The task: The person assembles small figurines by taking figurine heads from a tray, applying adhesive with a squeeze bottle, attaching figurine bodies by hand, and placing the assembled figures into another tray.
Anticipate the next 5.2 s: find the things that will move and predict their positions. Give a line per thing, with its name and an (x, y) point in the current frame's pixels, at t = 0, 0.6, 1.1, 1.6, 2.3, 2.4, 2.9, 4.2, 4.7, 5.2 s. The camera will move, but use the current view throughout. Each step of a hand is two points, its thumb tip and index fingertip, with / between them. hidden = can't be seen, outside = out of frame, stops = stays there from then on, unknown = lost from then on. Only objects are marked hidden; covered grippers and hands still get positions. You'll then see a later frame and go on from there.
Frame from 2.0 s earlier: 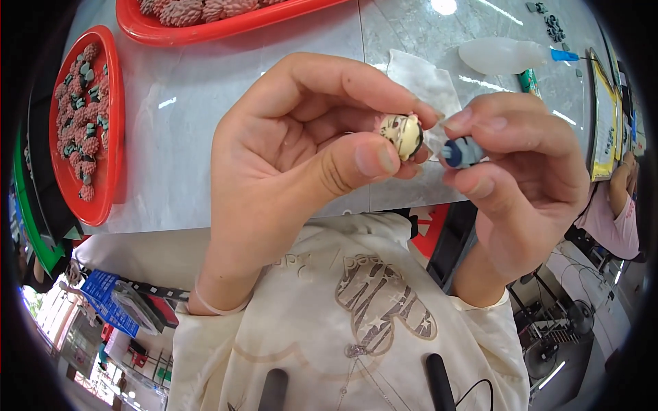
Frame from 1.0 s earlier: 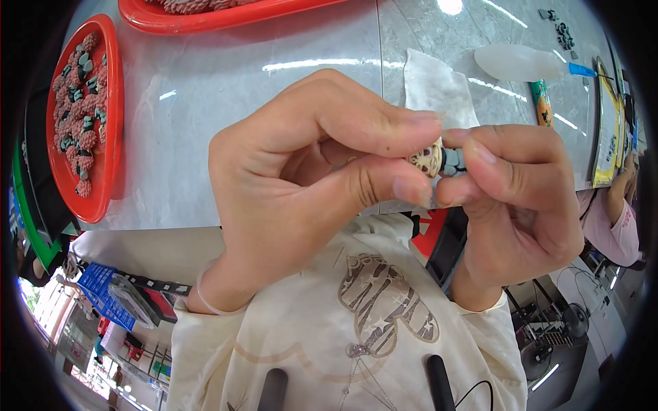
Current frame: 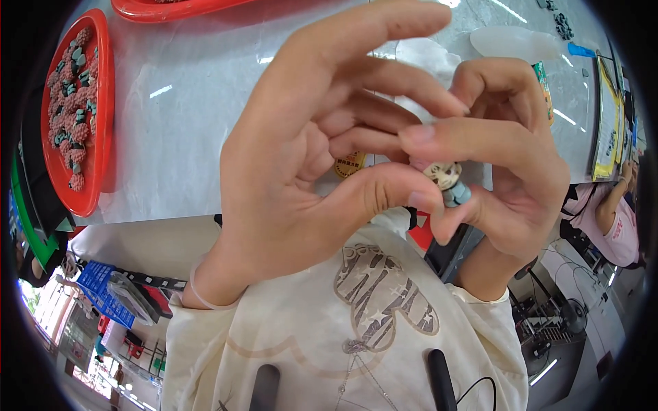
pink-haired figurine head: (440, 172) (494, 142) hidden hidden hidden hidden hidden hidden hidden hidden
blue-grey figurine body: (456, 194) (487, 176) hidden hidden hidden hidden hidden hidden hidden hidden
pink-haired figurine head: hidden hidden hidden hidden (423, 104) (418, 114) (409, 123) (424, 109) (415, 121) (424, 127)
translucent squeeze bottle with blue needle tip: (515, 44) (515, 44) (515, 44) (515, 44) (610, 133) (617, 142) (596, 138) (581, 101) (529, 41) (529, 41)
left hand: (491, 205)/(408, 23) (480, 184)/(429, 58) unknown
right hand: (439, 243)/(436, 132) (434, 220)/(508, 105) (589, 157)/(607, 117) (575, 99)/(581, 78) (592, 168)/(569, 95) (597, 177)/(572, 98) (604, 177)/(566, 93) (581, 129)/(593, 96) (595, 81)/(600, 70) (587, 79)/(586, 67)

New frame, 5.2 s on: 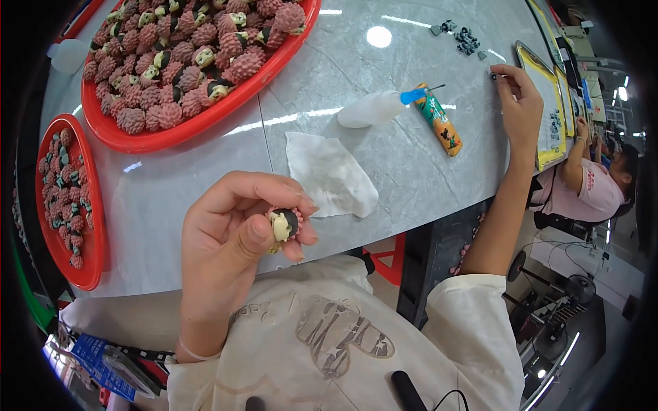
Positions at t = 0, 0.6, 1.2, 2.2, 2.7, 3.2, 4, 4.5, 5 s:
pink-haired figurine head: (284, 224) (282, 224) (288, 221) (294, 232) (73, 189) hidden hidden hidden hidden
blue-grey figurine body: (493, 76) (500, 137) (335, 225) (320, 230) hidden hidden hidden hidden hidden
translucent squeeze bottle with blue needle tip: (370, 110) (370, 110) (370, 110) (370, 110) (370, 110) (370, 110) (438, 190) (376, 203) (395, 232)
left hand: (259, 222)/(290, 195) (257, 229)/(287, 191) (272, 238)/(296, 175) (285, 251)/(290, 202) (65, 203)/(77, 150) (206, 75)/(195, 63) (250, 214)/(266, 177) (243, 213)/(272, 169) (238, 211)/(273, 173)
right hand: (503, 80)/(500, 69) (513, 142)/(501, 109) (340, 256)/(353, 204) (321, 243)/(324, 224) (420, 296)/(416, 199) (491, 143)/(469, 114) (455, 217)/(449, 128) (454, 219)/(422, 128) (461, 255)/(458, 182)

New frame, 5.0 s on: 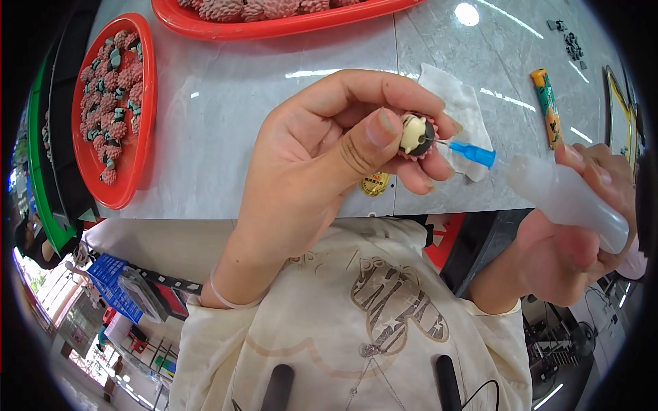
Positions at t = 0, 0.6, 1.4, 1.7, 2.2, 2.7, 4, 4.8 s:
pink-haired figurine head: (416, 136) (419, 132) (424, 141) (441, 149) (436, 140) (446, 148) (428, 183) hidden
blue-grey figurine body: hidden hidden (594, 97) (551, 158) (487, 163) (480, 159) (436, 218) hidden
translucent squeeze bottle with blue needle tip: (565, 195) (545, 61) (537, 54) stops
left hand: (402, 116)/(421, 95) (404, 115)/(407, 102) (405, 125)/(417, 110) (440, 142)/(437, 105) (439, 143)/(431, 92) (457, 161)/(427, 96) (447, 281)/(435, 127) outside
right hand: (574, 244)/(589, 171) (526, 86)/(554, 61) (605, 113)/(599, 90) (561, 180)/(559, 125) (480, 190)/(509, 143) (458, 191)/(503, 144) (433, 246)/(503, 186) (577, 123)/(572, 126)

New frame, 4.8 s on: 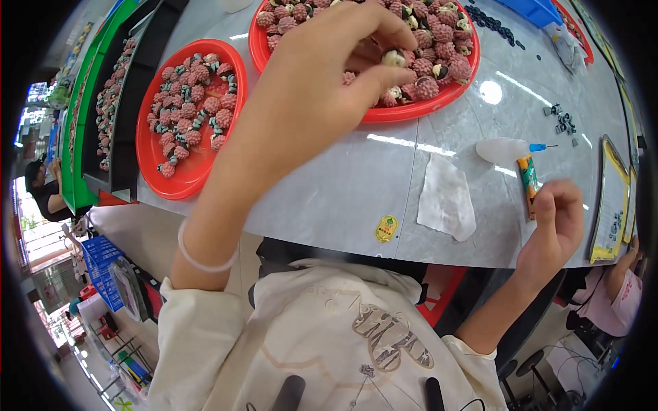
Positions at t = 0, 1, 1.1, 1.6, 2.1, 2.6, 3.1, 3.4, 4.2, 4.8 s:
pink-haired figurine head: (395, 60) (416, 207) (420, 209) (422, 212) (423, 208) (416, 215) (424, 222) (420, 220) (430, 220) (431, 216)
blue-grey figurine body: hidden hidden hidden hidden hidden (558, 127) (561, 124) (576, 159) (441, 222) (437, 218)
translucent squeeze bottle with blue needle tip: (502, 150) (530, 218) (525, 215) (516, 242) (551, 238) (487, 157) (493, 161) stops
left hand: (404, 77)/(412, 60) (408, 207)/(424, 182) (409, 203)/(427, 181) (414, 207)/(429, 188) (414, 203)/(429, 185) (408, 208)/(415, 197) (418, 215)/(426, 204) (416, 213)/(425, 199) (430, 226)/(426, 193) (429, 233)/(425, 197)
right hand: (544, 194)/(543, 197) (566, 246)/(545, 189) (558, 233)/(537, 184) (543, 290)/(546, 222) (555, 242)/(560, 206) (512, 170)/(525, 149) (568, 132)/(570, 122) (581, 165)/(578, 150) (441, 254)/(467, 227) (445, 231)/(462, 220)

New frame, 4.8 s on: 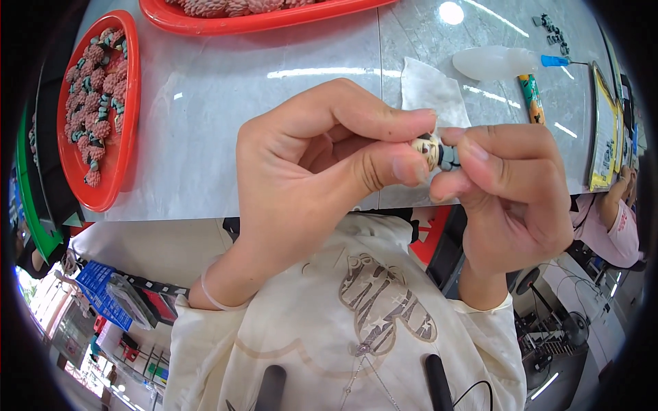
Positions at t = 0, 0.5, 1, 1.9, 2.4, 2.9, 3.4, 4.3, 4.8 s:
pink-haired figurine head: (426, 151) (73, 64) hidden hidden hidden hidden hidden hidden hidden
blue-grey figurine body: (448, 157) (100, 57) hidden hidden hidden hidden hidden hidden hidden
pink-haired figurine head: hidden hidden hidden (403, 130) (392, 126) (391, 119) (378, 124) (394, 130) (393, 128)
blue-grey figurine body: hidden hidden hidden hidden hidden hidden hidden (575, 65) (588, 115)
translucent squeeze bottle with blue needle tip: (493, 63) (493, 63) (493, 63) (571, 156) (572, 156) (551, 141) (549, 182) (529, 56) (529, 56)
right hand: (449, 172)/(475, 154) (565, 226)/(545, 146) (574, 140)/(569, 110) (575, 193)/(573, 115) (608, 208)/(578, 118) (585, 184)/(553, 102) (569, 244)/(586, 152) (579, 71)/(580, 61) (601, 126)/(594, 100)

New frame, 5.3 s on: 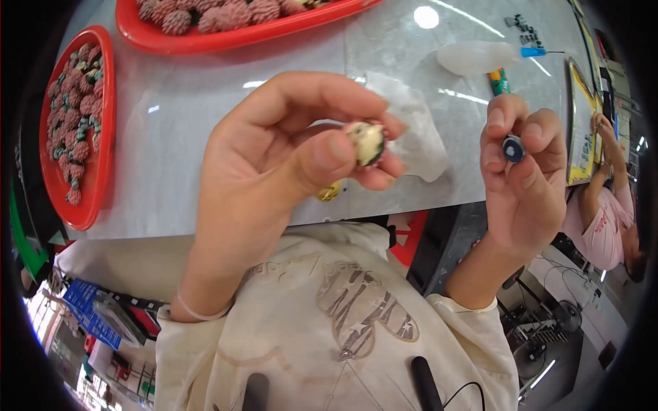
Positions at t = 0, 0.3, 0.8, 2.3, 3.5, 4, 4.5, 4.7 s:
pink-haired figurine head: (365, 144) (370, 152) (361, 156) (437, 145) (423, 163) (420, 161) (285, 162) (145, 146)
blue-grey figurine body: (513, 150) (418, 162) (393, 162) (420, 172) (402, 182) (401, 182) hidden hidden
left hand: (346, 141)/(361, 97) (364, 157)/(359, 103) (363, 176)/(349, 128) (391, 187)/(395, 146) (410, 206)/(385, 171) (405, 212)/(378, 173) (338, 198)/(335, 171) (97, 164)/(191, 100)
right hand: (526, 171)/(522, 134) (426, 189)/(455, 139) (400, 178)/(419, 157) (405, 199)/(464, 115) (425, 191)/(441, 154) (427, 186)/(441, 149) (401, 207)/(438, 149) (370, 181)/(382, 126)

